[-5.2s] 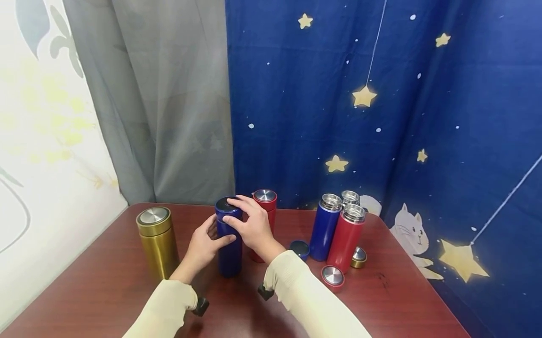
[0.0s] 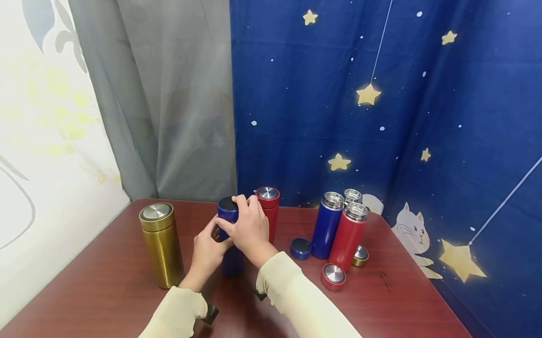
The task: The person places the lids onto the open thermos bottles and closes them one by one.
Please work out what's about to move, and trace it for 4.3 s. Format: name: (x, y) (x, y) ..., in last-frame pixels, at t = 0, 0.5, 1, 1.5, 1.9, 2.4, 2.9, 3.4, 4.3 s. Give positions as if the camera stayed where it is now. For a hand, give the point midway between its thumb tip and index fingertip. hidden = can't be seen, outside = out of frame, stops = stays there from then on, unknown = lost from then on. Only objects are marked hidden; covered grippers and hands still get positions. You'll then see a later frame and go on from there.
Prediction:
right hand: (219, 209) (221, 212) (222, 208) (222, 211) (220, 212) (218, 214) (220, 213) (220, 210) (230, 210)

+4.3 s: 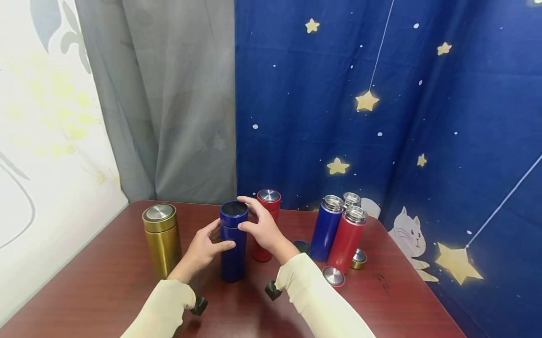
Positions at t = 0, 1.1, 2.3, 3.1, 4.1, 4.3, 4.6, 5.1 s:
right hand: (234, 212) (223, 213) stops

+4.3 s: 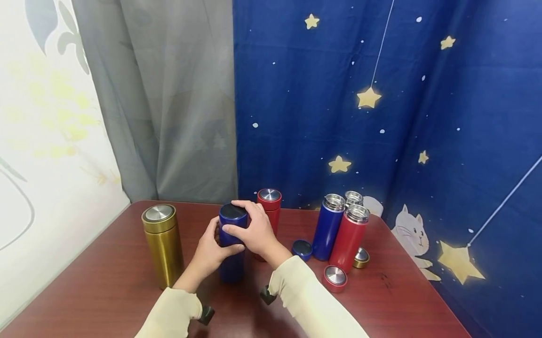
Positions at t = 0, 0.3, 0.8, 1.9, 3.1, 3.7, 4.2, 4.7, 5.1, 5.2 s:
blue thermos lid: (233, 215) (232, 216) (233, 216) (230, 210) (230, 209) (226, 207) stops
blue thermos bottle: (232, 256) (232, 256) (234, 255) (231, 251) (231, 248) (228, 246) (227, 245) (226, 244) (227, 240) (227, 240)
left hand: (230, 231) (227, 229) (228, 231) (225, 223) (226, 224) (223, 220) (219, 218) (218, 218) (213, 218) (211, 219)
right hand: (222, 214) (224, 215) (225, 215) (219, 209) (219, 208) (214, 205) (213, 202) (219, 203) (228, 213) (231, 218)

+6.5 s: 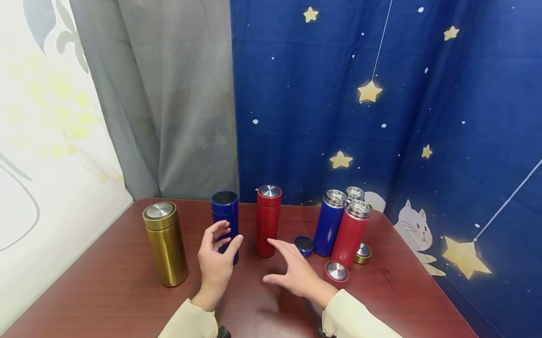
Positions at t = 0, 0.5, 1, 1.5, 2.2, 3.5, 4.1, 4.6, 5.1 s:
red thermos lid: (336, 273) (336, 273) hidden hidden (337, 280) (355, 292) (368, 285) stops
left hand: (227, 229) (248, 233) (257, 236) (268, 238) (303, 239) (337, 240) (344, 239) stops
right hand: (260, 259) (273, 264) (295, 269) (312, 280) (327, 283) (348, 292) (359, 284) stops

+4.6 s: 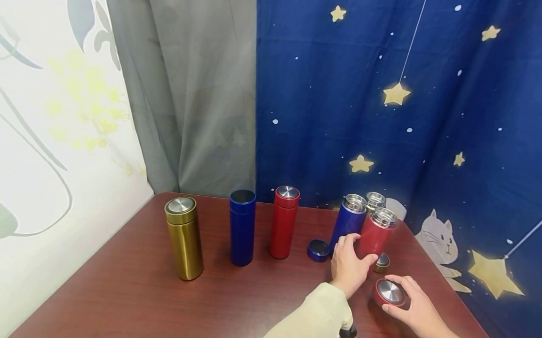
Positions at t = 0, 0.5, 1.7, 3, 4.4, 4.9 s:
red thermos lid: (390, 294) (390, 295) (404, 275) (389, 241) (358, 220) (346, 216)
red thermos bottle: (373, 240) (372, 243) (366, 252) (355, 252) (339, 251) (336, 253)
left hand: (364, 246) (365, 244) (361, 249) (349, 248) (334, 246) (330, 245)
right hand: (378, 292) (379, 294) (396, 273) (388, 240) (354, 219) (340, 215)

